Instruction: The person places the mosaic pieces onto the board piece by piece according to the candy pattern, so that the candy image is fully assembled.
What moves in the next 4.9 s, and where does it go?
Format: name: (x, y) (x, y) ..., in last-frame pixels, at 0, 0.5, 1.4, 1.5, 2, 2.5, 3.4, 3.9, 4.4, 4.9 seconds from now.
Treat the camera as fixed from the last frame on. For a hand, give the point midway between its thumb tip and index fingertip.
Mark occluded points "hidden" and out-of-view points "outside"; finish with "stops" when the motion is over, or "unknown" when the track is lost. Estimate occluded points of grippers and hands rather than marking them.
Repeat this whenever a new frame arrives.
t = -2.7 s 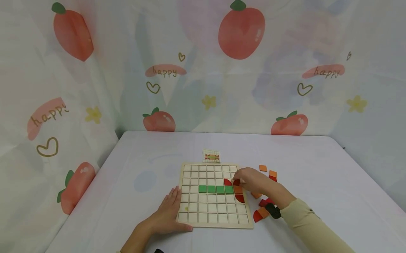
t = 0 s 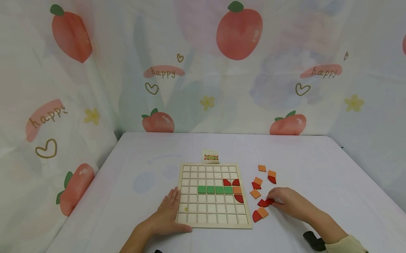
red quarter-circle mosaic piece: (270, 201) (267, 196) (248, 196) (245, 197) (239, 197) (233, 199) (229, 200) stops
right hand: (275, 203) (273, 199) (255, 197) (252, 197) (246, 197) (240, 200) (237, 201) stops

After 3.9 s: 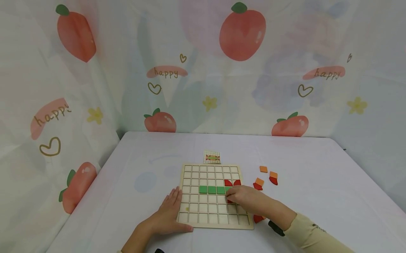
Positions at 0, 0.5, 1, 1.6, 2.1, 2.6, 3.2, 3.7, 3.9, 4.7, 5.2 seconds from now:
orange square mosaic piece: (259, 181) (259, 181) (259, 181) hidden hidden hidden (259, 180) (259, 181) (259, 181) (251, 181) (240, 181)
right hand: (237, 202) (236, 202) (236, 201) (246, 191) (253, 184) (260, 183) (262, 183) (264, 184) (264, 184) (255, 183) (244, 183)

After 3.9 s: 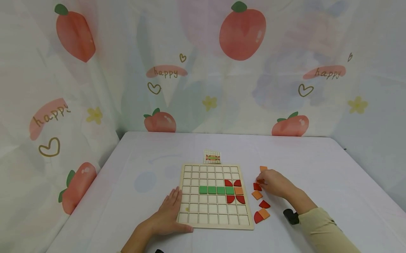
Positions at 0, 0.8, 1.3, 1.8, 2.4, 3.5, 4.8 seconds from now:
orange square mosaic piece: (259, 181) (251, 181) (240, 181) (228, 183) (221, 184) stops
right hand: (264, 184) (255, 183) (244, 183) (233, 185) (227, 186) (225, 186) (247, 173)

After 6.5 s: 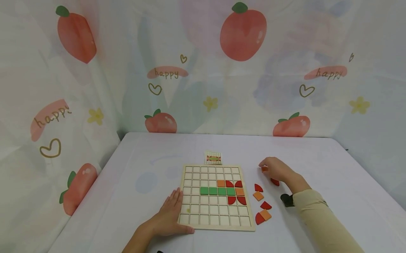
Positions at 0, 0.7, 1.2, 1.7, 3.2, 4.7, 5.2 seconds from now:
orange square mosaic piece: (265, 169) (265, 169) (261, 171) (251, 174) (231, 188) (222, 202) (222, 202)
right hand: (268, 170) (269, 170) (264, 172) (256, 175) (237, 190) (228, 203) (228, 204)

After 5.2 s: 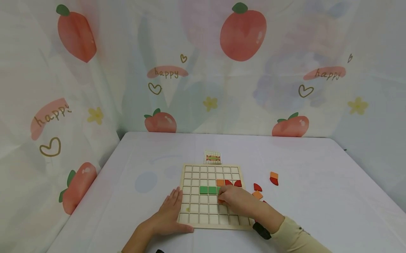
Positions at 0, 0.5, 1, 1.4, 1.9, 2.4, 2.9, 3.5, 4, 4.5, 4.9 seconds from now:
right hand: (228, 203) (229, 201) (238, 189) (250, 179) (265, 174) (276, 171) (281, 174) (281, 174) (280, 176) stops

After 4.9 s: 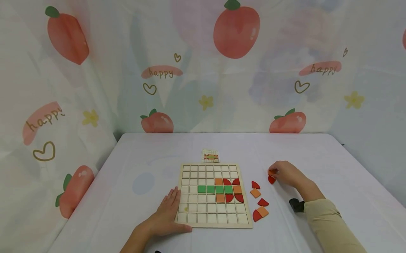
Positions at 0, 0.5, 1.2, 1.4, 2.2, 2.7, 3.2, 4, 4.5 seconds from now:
orange square mosaic piece: (271, 173) (266, 171) (250, 174) (245, 175) (233, 181) (226, 186) (218, 193) (212, 199) (211, 200)
right hand: (277, 174) (270, 173) (255, 176) (251, 178) (238, 184) (231, 189) (224, 196) (219, 201) (218, 202)

